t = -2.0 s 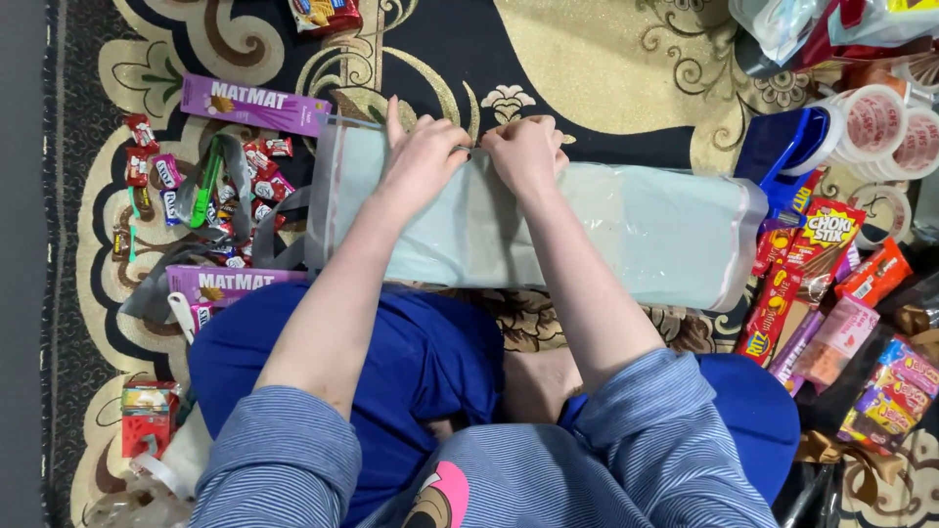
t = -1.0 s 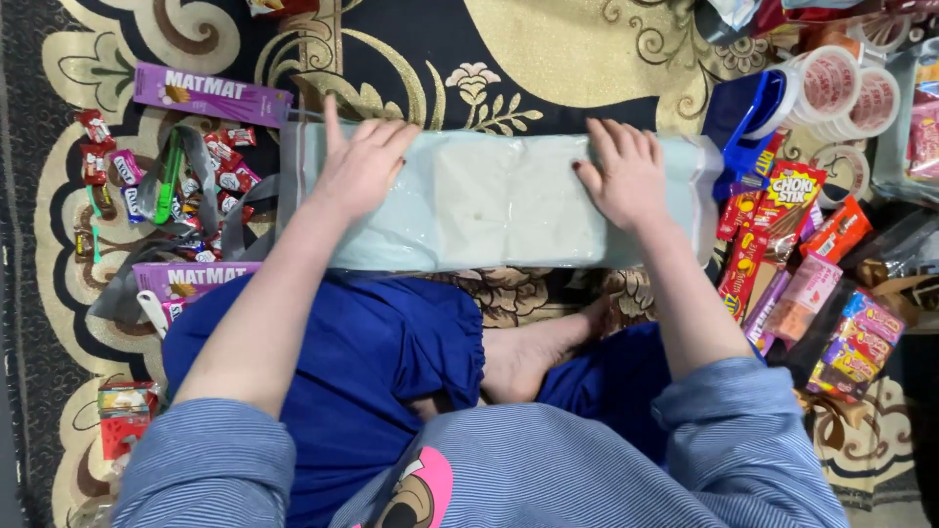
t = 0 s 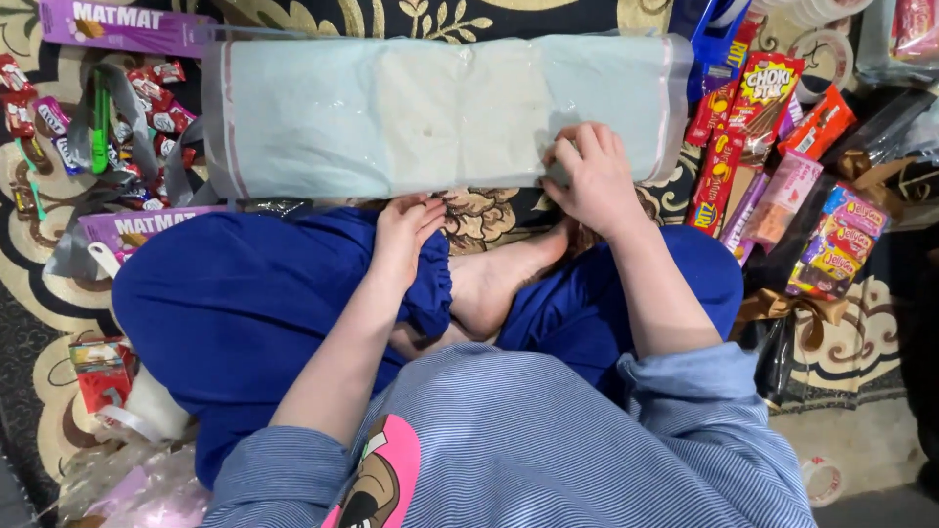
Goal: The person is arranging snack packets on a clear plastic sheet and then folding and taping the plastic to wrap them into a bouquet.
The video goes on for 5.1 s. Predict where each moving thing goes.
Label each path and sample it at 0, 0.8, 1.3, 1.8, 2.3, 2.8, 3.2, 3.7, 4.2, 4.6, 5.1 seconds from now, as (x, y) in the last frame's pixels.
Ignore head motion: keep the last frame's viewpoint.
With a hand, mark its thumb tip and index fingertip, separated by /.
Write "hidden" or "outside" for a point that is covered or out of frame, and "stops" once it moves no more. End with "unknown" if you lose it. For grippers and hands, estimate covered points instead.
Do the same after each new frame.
snack bouquet in pale blue and clear wrap: (448, 117) (447, 87) (507, 55) (491, 77) (490, 129) (475, 111) (476, 117) (484, 116) stops
gray satin ribbon: (176, 169) (176, 169) (176, 169) (176, 169) (176, 169) (176, 169) (176, 169) (176, 169) (176, 169) (176, 169) (194, 160)
left hand: (426, 207)/(425, 193) (424, 175)/(418, 146) (432, 89)/(408, 44) (421, 130)/(416, 96) (435, 185)/(421, 156) (423, 179)/(409, 161) (428, 202)/(400, 174) (217, 208)/(239, 189) (145, 261)/(152, 280) (123, 281)/(127, 279) (155, 246)/(145, 231)
right hand: (547, 181)/(556, 161) (512, 157)/(506, 88) (601, 66)/(604, 34) (551, 112)/(555, 103) (548, 173)/(553, 158) (532, 172)/(538, 156) (533, 172)/(536, 163) (541, 206)/(541, 195) (589, 238)/(586, 217) (590, 233)/(579, 225) (577, 244)/(567, 235)

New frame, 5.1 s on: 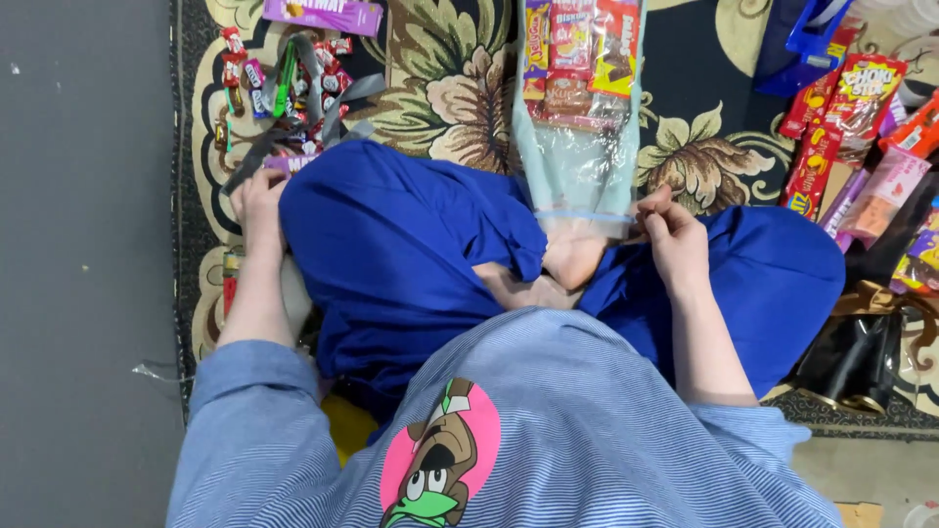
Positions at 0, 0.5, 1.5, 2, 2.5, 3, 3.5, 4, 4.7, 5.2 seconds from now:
snack bouquet in pale blue and clear wrap: (578, 91) (578, 91) (578, 91) (578, 91) (578, 91) (578, 91) (578, 91) (578, 91) (562, 52) (567, 37)
gray satin ribbon: (332, 120) (392, 234) (557, 273) (557, 286) (587, 236) (566, 216) (568, 219) (557, 219) (550, 201) (547, 194)
left hand: (290, 185)/(285, 173) (458, 282)/(473, 273) (353, 266)/(351, 258) (514, 301)/(526, 283) (512, 252)/(524, 244) (491, 177)/(494, 184) (501, 194)/(492, 200) (500, 199)/(507, 195) (498, 104)/(488, 92) (483, 189)/(477, 192)
right hand: (650, 218)/(641, 211) (544, 279)/(544, 216) (775, 319)/(781, 302) (617, 314)/(613, 305) (656, 239)/(651, 233) (635, 188)/(629, 183) (630, 235)/(638, 237) (625, 210)/(619, 204) (620, 98)/(617, 92) (617, 198)/(620, 197)

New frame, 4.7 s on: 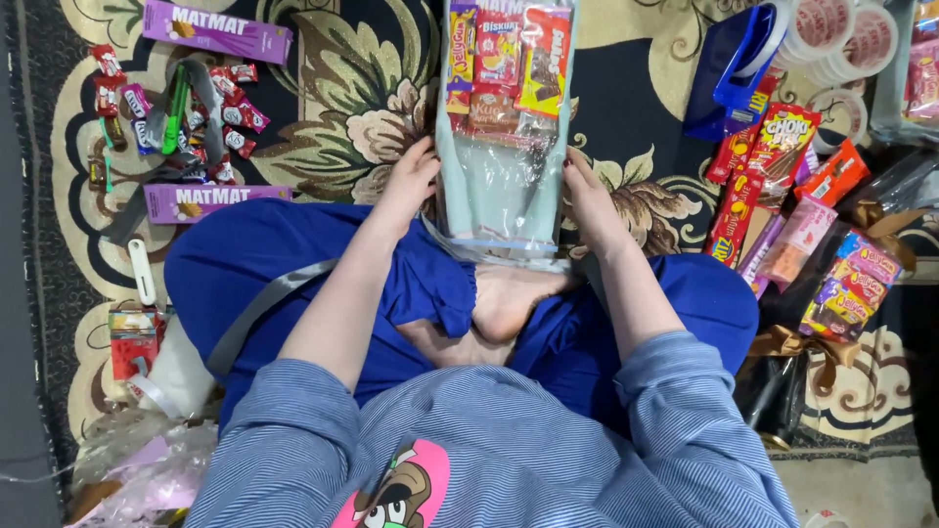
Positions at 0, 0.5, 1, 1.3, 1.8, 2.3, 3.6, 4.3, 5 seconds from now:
snack bouquet in pale blue and clear wrap: (506, 110) (510, 36) stops
gray satin ribbon: (499, 261) (497, 249) (287, 272) (273, 269) (425, 117) (504, 50) (594, 46) (553, 93) (561, 110)
left hand: (440, 160)/(430, 140) (429, 241)/(422, 242) (429, 233)/(428, 236) (421, 194)/(422, 198) (413, 86)/(413, 89) (480, 57)/(532, 11) (575, 64)/(573, 63) (556, 82)/(560, 77) (548, 79)/(553, 76)
right hand: (567, 161)/(564, 147) (567, 256)/(570, 252) (568, 223)/(577, 228) (576, 196)/(578, 194) (598, 133)/(596, 132) (657, 94)/(629, 76) (618, 64)/(614, 21) (550, 128)/(546, 114) (562, 127)/(571, 79)

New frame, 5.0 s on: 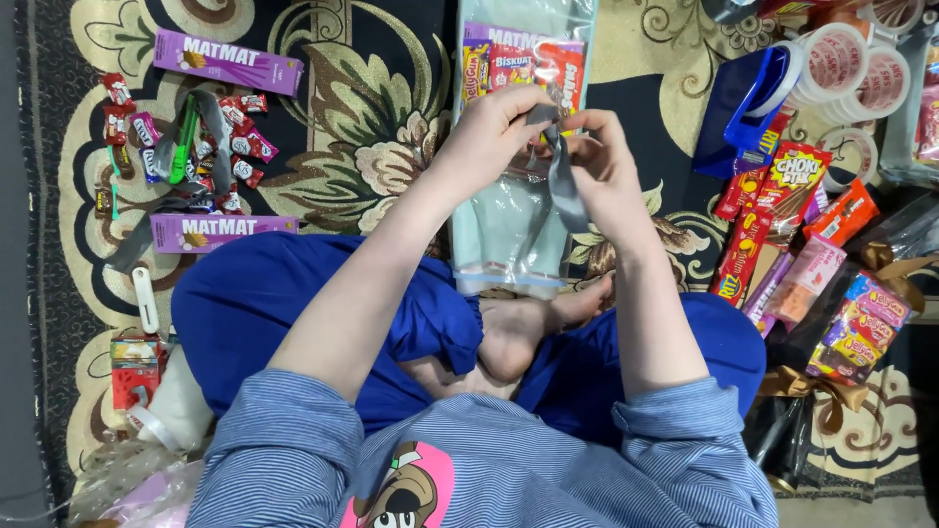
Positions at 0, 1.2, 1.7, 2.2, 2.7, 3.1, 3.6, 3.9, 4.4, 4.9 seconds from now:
gray satin ribbon: (558, 154) (530, 165) (493, 178) (503, 173) (505, 178) (510, 180) (514, 180) (519, 173) (516, 170) (522, 181)
left hand: (545, 125)/(549, 121) (417, 130)/(434, 145) (422, 168)/(441, 162) (420, 159)/(429, 165) (399, 160)/(404, 168) (418, 163)/(443, 157) (466, 178)/(467, 181) (474, 180)/(479, 193) (453, 162)/(436, 164) (456, 187)/(423, 181)
right hand: (558, 169)/(567, 124) (655, 166)/(658, 172) (614, 162)/(612, 121) (595, 173)/(586, 166) (613, 190)/(604, 180) (602, 187)/(597, 178) (574, 192)/(570, 179) (601, 157)/(577, 164) (592, 174)/(599, 178) (619, 188)/(615, 194)

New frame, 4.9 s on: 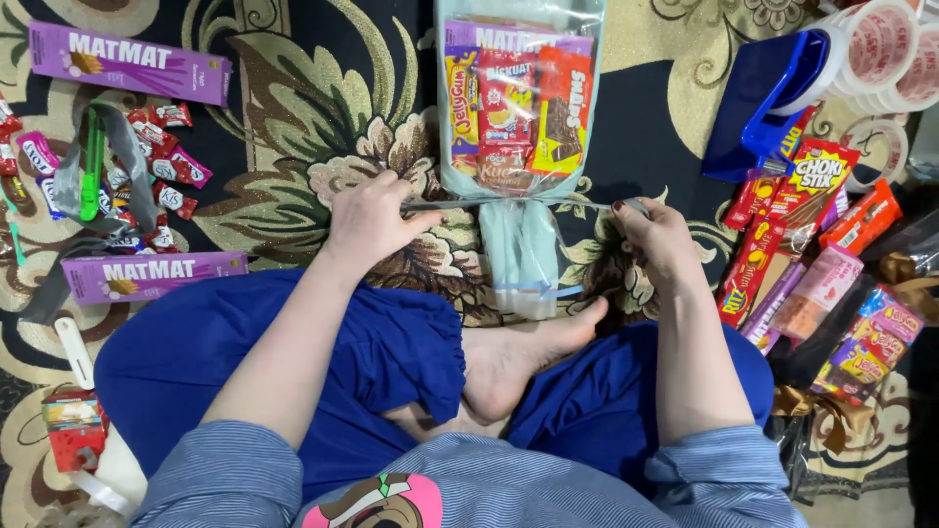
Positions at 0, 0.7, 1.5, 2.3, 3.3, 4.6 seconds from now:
left hand: (443, 213)/(407, 205) (441, 200)/(409, 217) (479, 210)/(498, 221) (426, 183)/(422, 203) (468, 221)/(466, 223) (462, 212)/(456, 222)
right hand: (621, 208)/(617, 213) (605, 206)/(582, 221) (557, 223)/(570, 234) (576, 219)/(586, 221) (665, 222)/(662, 191) (613, 248)/(623, 259)

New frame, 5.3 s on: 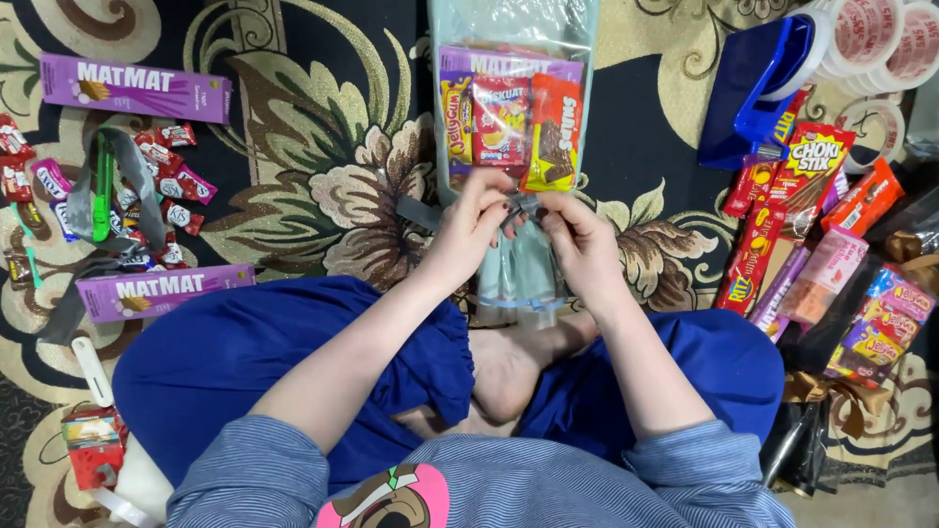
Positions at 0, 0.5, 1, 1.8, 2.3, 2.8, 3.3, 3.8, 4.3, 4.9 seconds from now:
left hand: (502, 204)/(510, 184) (525, 217)/(528, 198) (519, 213)/(529, 202) (516, 213)/(531, 205) (516, 221)/(530, 224) (513, 219)/(521, 226) (467, 210)/(475, 212) (511, 311)/(515, 330) (478, 208)/(482, 220) (454, 211)/(464, 213)
right hand: (546, 216)/(536, 200) (528, 218)/(525, 211) (538, 210)/(548, 197) (512, 229)/(535, 216) (528, 224)/(528, 216) (542, 215)/(540, 211) (591, 209)/(589, 212) (570, 218)/(570, 205) (569, 232)/(566, 218) (577, 221)/(576, 218)

